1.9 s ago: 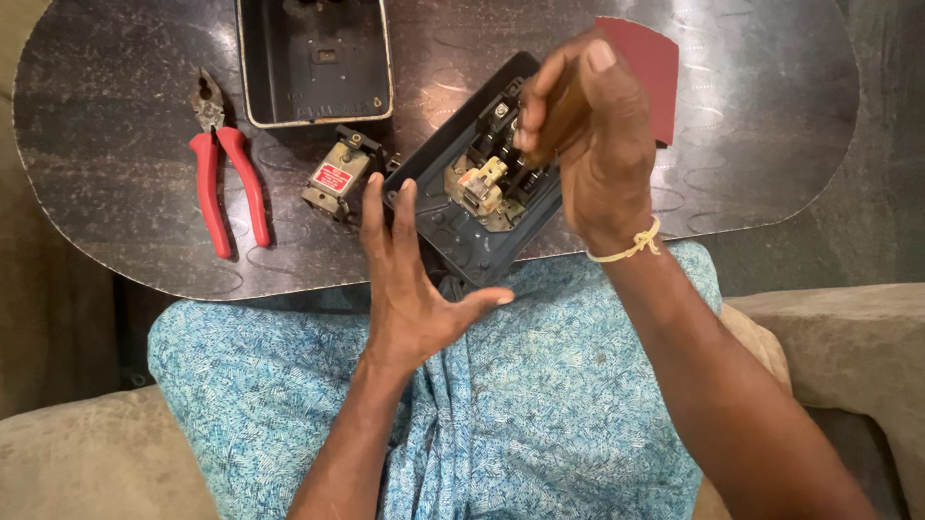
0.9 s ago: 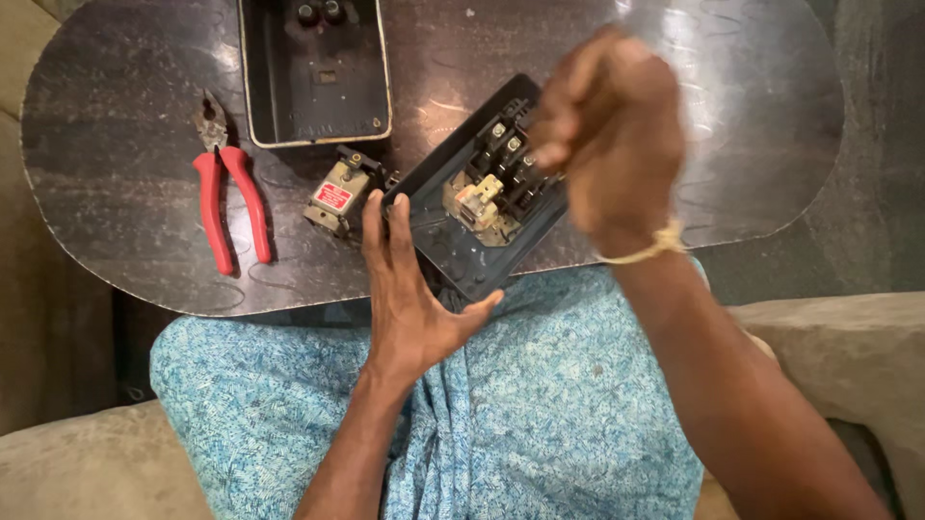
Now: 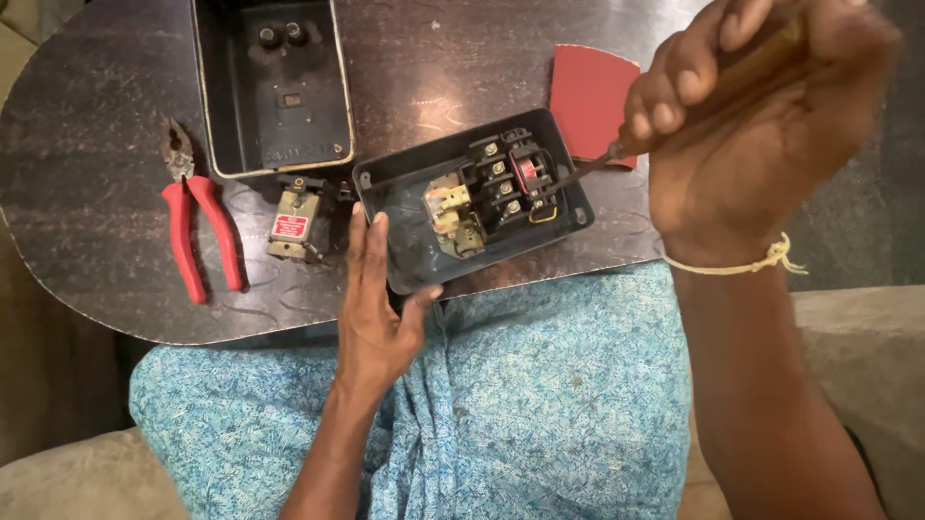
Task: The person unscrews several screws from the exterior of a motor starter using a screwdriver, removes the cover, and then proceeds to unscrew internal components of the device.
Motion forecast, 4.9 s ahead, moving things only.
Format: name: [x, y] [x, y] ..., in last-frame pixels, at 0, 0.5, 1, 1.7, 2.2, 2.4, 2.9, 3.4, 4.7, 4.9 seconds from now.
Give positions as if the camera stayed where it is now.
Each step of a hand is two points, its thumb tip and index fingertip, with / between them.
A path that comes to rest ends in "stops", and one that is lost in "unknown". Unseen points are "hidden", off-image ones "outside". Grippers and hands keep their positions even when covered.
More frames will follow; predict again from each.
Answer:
screwdriver with amber handle: [679, 113] [698, 115] [652, 134] [651, 129] [606, 151] [591, 152] [589, 144] [588, 145] [604, 114] [592, 132]
black motor starter base with contactor: [474, 199] [473, 187] [474, 183] stops
left hand: [436, 288]/[378, 213] [392, 259]/[378, 217] [386, 242]/[367, 200] [388, 240]/[369, 198] [390, 240]/[373, 203] [394, 240]/[374, 205] [387, 242]/[372, 210] [384, 247]/[375, 214] [386, 236]/[369, 194] [388, 236]/[369, 194]
right hand: [870, 36]/[731, 103] [866, 40]/[746, 104] [748, 55]/[673, 108] [755, 52]/[675, 102] [673, 72]/[604, 111] [640, 79]/[581, 114] [630, 71]/[586, 118] [621, 70]/[588, 143] [564, 105]/[610, 42] [548, 149]/[603, 65]

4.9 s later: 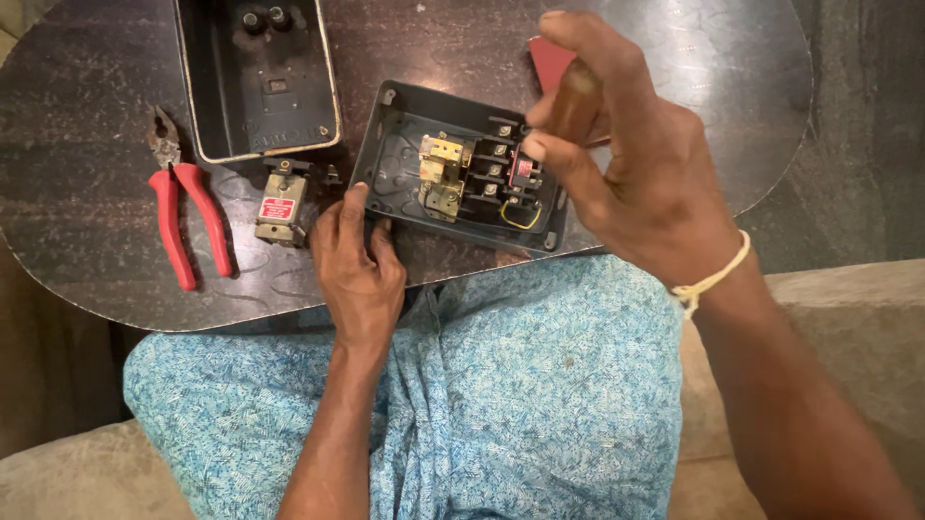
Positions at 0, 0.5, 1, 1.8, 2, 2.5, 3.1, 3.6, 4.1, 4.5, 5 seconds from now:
screwdriver with amber handle: [571, 113] [580, 108] [639, 72] [610, 84] [604, 85] [601, 86] [576, 116] [556, 133] [604, 98] [597, 94] [588, 106]
black motor starter base with contactor: [462, 169] [465, 169] [470, 162] [473, 155] stops
left hand: [378, 228]/[358, 186] [442, 215]/[343, 174] [469, 223]/[366, 185] [460, 216]/[374, 170] unknown
right hand: [530, 132]/[577, 43] [532, 131]/[578, 46] [652, 34]/[685, 2] [594, 69]/[640, 5] [587, 74]/[626, 15] [579, 81]/[618, 20] [593, 53]/[572, 54] [572, 79]/[544, 124] [650, 21]/[579, 110] outside/[572, 103] [635, 6]/[570, 81]

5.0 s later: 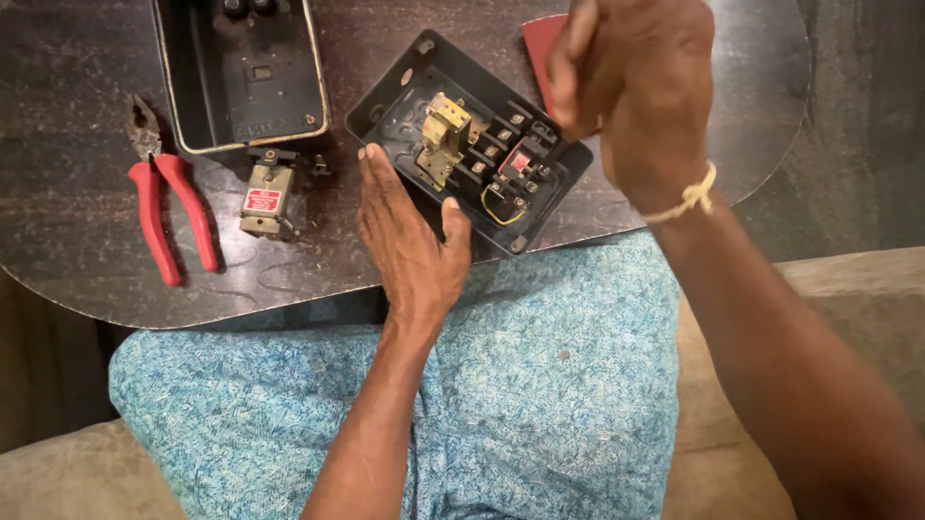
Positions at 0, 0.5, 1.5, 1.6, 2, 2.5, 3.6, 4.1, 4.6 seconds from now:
screwdriver with amber handle: [593, 94] [573, 96] [563, 98] [555, 112] [611, 79] [685, 171] [705, 181] stops
left hand: [452, 204]/[367, 150] [453, 205]/[368, 151] [449, 202]/[364, 148] [450, 203]/[366, 149] [448, 200]/[373, 142] [451, 202]/[401, 148] [408, 161]/[381, 112] [407, 219]/[393, 171] [473, 259]/[381, 187]
right hand: outside/[573, 68] outside/[570, 83] [624, 2]/[550, 83] [597, 18]/[545, 86] [567, 73]/[560, 77] [560, 175]/[563, 175] [576, 147]/[570, 126] [554, 157]/[557, 146] [526, 198]/[515, 182]

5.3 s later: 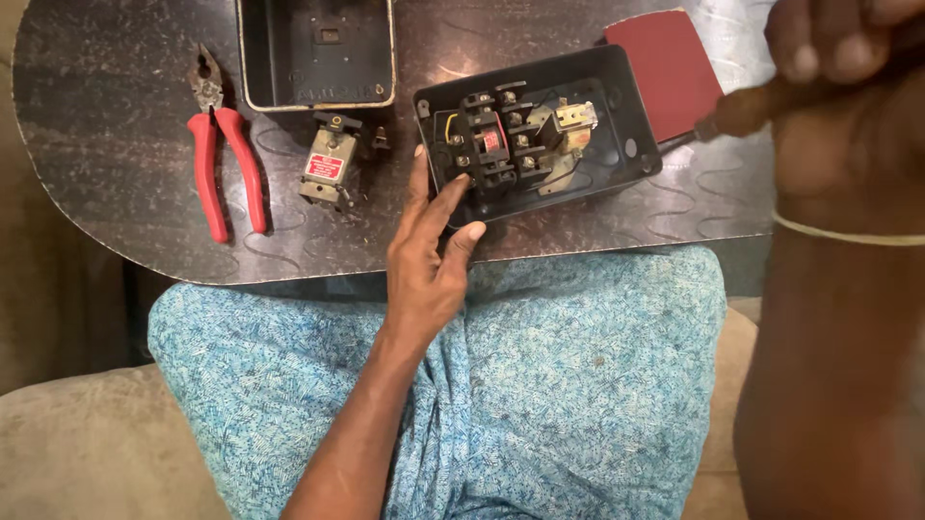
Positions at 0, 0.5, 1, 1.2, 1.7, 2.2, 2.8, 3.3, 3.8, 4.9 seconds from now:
screwdriver with amber handle: [773, 104] [652, 75] [625, 87] [634, 86] [623, 89] [599, 92] [579, 90] [597, 90] [637, 89] [615, 90]
left hand: [479, 224]/[462, 181] [489, 233]/[461, 179] [500, 199]/[487, 138] [494, 200]/[487, 143] [513, 194]/[489, 146] [507, 192]/[490, 145] [497, 190]/[488, 143] [502, 192]/[491, 146] [502, 197]/[493, 154] [501, 191]/[492, 143]
right hand: outside/[730, 20] outside outside/[691, 0] outside outside/[716, 6] outside/[634, 48] outside/[618, 80] outside/[642, 81] outside/[676, 98] outside/[664, 75]

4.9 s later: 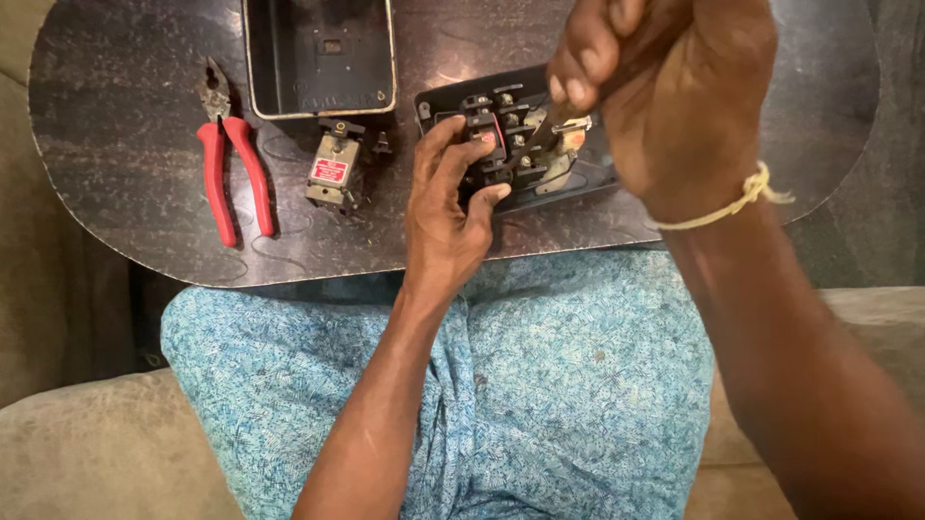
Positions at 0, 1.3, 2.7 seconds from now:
screwdriver with amber handle: [600, 84] [652, 78] [613, 89]
left hand: [500, 190]/[490, 143] [515, 188]/[518, 158] [509, 188]/[517, 156]
right hand: outside/[650, 71] outside/[677, 73] outside/[662, 89]

